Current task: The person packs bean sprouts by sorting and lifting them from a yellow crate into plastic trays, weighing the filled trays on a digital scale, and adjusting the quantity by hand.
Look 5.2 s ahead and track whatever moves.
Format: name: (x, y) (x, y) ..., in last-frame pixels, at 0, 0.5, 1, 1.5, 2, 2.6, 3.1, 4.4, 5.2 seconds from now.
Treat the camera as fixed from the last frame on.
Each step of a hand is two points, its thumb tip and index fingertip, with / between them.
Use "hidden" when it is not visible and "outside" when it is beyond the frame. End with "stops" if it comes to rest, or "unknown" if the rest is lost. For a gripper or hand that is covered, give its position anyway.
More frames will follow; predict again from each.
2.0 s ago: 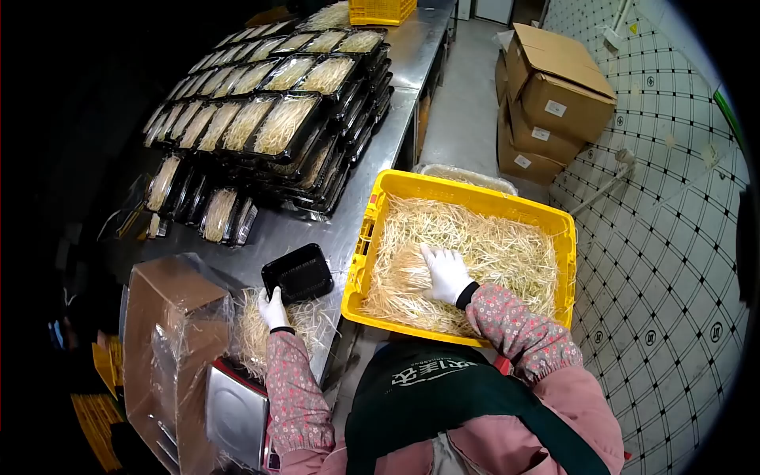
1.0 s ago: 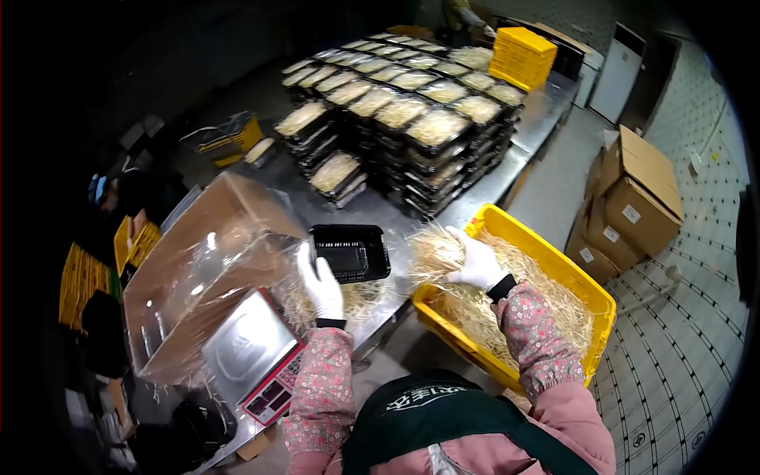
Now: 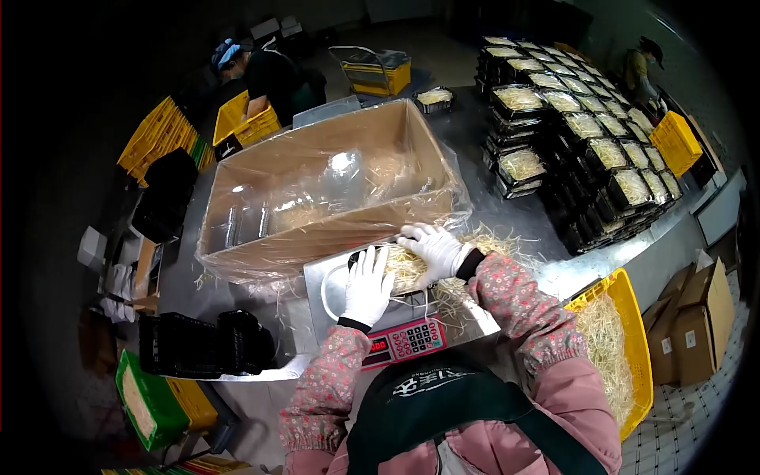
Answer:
clear plastic lid: hidden hidden hidden hidden hidden hidden hidden (394, 181) (390, 255)
left hand: (391, 277)/(384, 251) (392, 277)/(380, 251) (317, 269)/(298, 252) (409, 285)/(385, 250) (395, 298)/(357, 248) (413, 277)/(393, 253) (422, 291)/(393, 249) (389, 268)/(377, 251) (366, 292)/(342, 266)
right hand: (420, 282)/(403, 237) (453, 241)/(451, 236) (440, 255)/(445, 199) (422, 260)/(425, 261) (474, 247)/(477, 242) (433, 285)/(427, 264) (450, 248)/(452, 247) (412, 183)/(415, 181) (424, 248)/(410, 221)

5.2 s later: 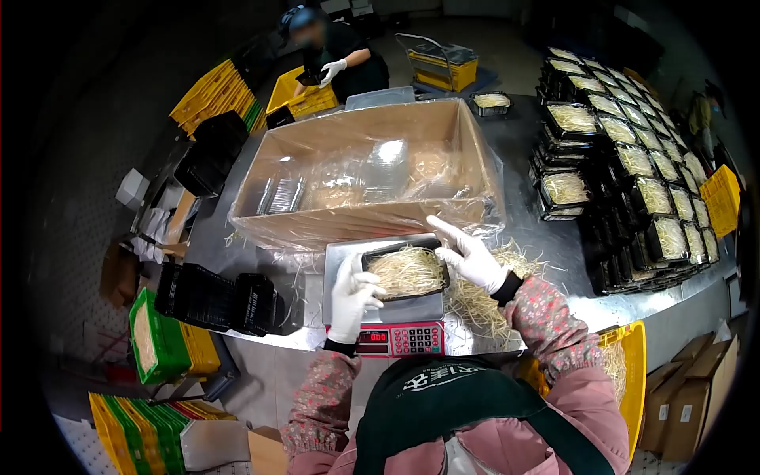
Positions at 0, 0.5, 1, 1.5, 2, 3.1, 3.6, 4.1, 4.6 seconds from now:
black plastic tray: (405, 272) (406, 273) (405, 273) (453, 286) (571, 182) (579, 180) stops
black plastic tray: hidden hidden hidden hidden hidden (253, 304) (498, 231) (559, 291) (559, 291)
bunch of bean sprouts: (405, 272) (405, 274) (405, 274) (454, 286) (573, 180) (580, 177) stops
clear plastic lid: (401, 254) (406, 271) (406, 272) (455, 285) (573, 180) (580, 177) stops
left hand: (371, 285)/(356, 255) (366, 263)/(369, 259) (368, 296)/(367, 292) (408, 290)/(406, 285) (422, 268)/(416, 252) (255, 326)/(252, 327) (471, 267)/(478, 260) (558, 323)/(577, 311) (578, 442)/(606, 422)
right hand: (437, 255)/(429, 225) (426, 243)/(425, 244) (439, 282)/(451, 278) (490, 275)/(495, 262) (584, 187)/(592, 195) (560, 217)/(548, 216) (591, 327)/(588, 321) outside (585, 449)/(591, 447)

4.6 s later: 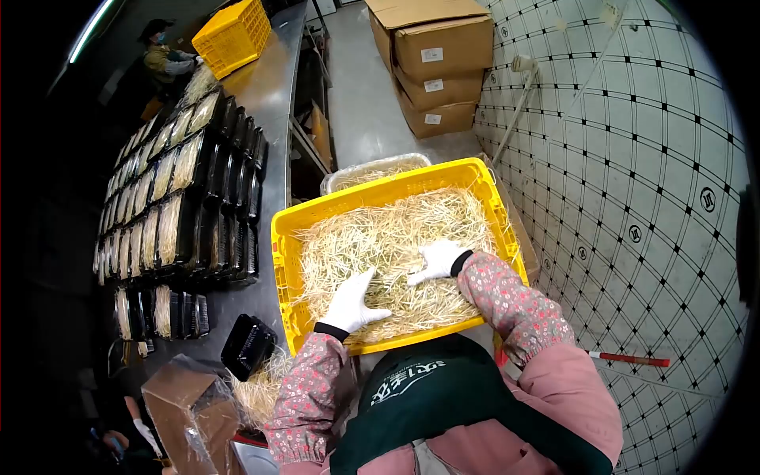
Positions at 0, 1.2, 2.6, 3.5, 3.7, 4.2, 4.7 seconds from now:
bunch of bean sprouts: hidden hidden hidden (347, 272) (347, 271) (337, 247) (356, 256)
handful of bean sprouts: (398, 285) (441, 251) hidden hidden hidden hidden hidden
left hand: (390, 314)/(372, 267) (434, 275)/(428, 245) (330, 256)/(321, 235) (339, 306)/(318, 258) (350, 300)/(318, 257) (331, 314)/(334, 283) (354, 280)/(339, 246)
right hand: (412, 286)/(424, 253) (462, 267)/(453, 238) (355, 240)/(356, 227) (381, 292)/(359, 242) (370, 294)/(353, 239) (352, 253)/(347, 230) (383, 272)/(370, 235)

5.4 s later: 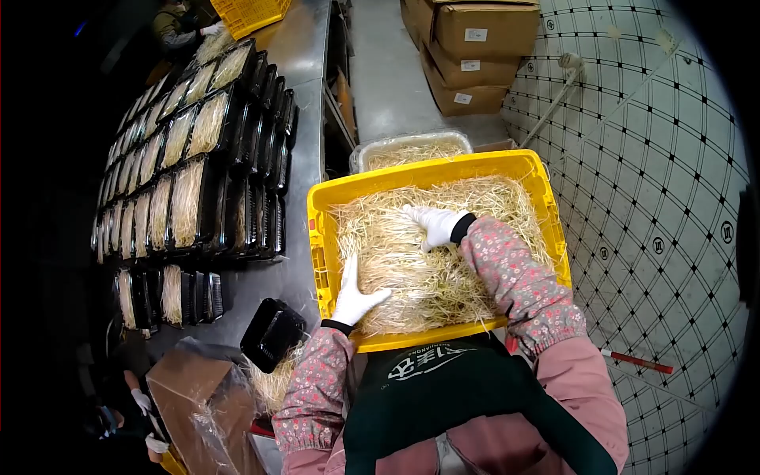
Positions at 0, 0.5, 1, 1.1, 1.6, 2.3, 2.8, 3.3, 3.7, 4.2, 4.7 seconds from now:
black plastic tray: (272, 334) (272, 334) (273, 331) (273, 330) (265, 345) (272, 462) (278, 474) (270, 471) outside (272, 474) outside
bunch of bean sprouts: (389, 264) (389, 264) (379, 261) (382, 260) (373, 260) outside outside (263, 473) outside outside outside
left hand: (389, 293)/(352, 255) (303, 300)/(302, 283) (251, 355)/(243, 358) (258, 352)/(252, 358) (245, 377)/(238, 375) outside/(259, 470) (275, 473)/(255, 472) (274, 471)/(258, 470) outside (290, 474)/outside outside
right hand: (424, 248)/(404, 208) (399, 304)/(382, 244) (408, 279)/(390, 225) (408, 268)/(391, 232) (396, 271)/(388, 227) (267, 468)/(255, 469) outside/(264, 474) (257, 450)/(257, 448) (239, 419)/(237, 414) (283, 464)/(250, 470) (271, 452)/(235, 453)

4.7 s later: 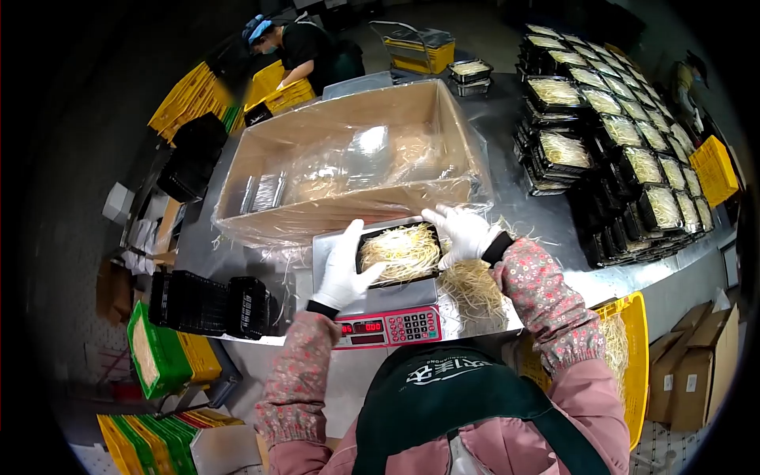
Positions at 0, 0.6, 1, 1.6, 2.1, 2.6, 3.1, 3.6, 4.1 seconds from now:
black plastic tray: (400, 253) (402, 254) (397, 248) (398, 249) (402, 253) (384, 265) (399, 255) (399, 258) (415, 255)
bunch of bean sprouts: (400, 253) (402, 254) (400, 252) (398, 249) (402, 253) (384, 265) (399, 255) (399, 259) (415, 255)
clear plastic lid: hidden hidden hidden (414, 162) (424, 156) (386, 241) (401, 252) (398, 256) (411, 254)
left hand: (379, 265)/(360, 222) (373, 271)/(358, 237) (410, 264)/(403, 236) (380, 289)/(351, 235) (385, 281)/(353, 227) (333, 258)/(317, 231) (354, 244)/(352, 239) (359, 253)/(357, 245) (383, 285)/(377, 284)
right hand: (443, 267)/(426, 210) (496, 231)/(501, 229) (389, 257)/(403, 227) (432, 165)/(437, 157) (451, 145)/(448, 142) (437, 252)/(414, 223) (417, 222)/(419, 215) (417, 223)/(421, 227) (451, 269)/(463, 265)

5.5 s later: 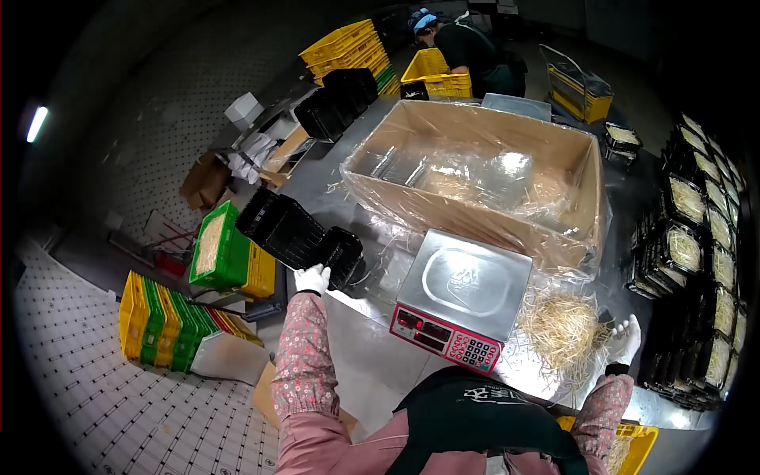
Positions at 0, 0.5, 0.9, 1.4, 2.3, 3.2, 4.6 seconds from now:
black plastic tray: (338, 256) (333, 254) (480, 186) (612, 365) stops
left hand: (330, 271)/(319, 263) (320, 265)/(319, 265) (452, 222)/(449, 214) (593, 361)/(606, 360) outside outside outside
right hand: (633, 320)/(632, 315) (481, 330)/(486, 316) (498, 336)/(519, 314) outside outside outside outside

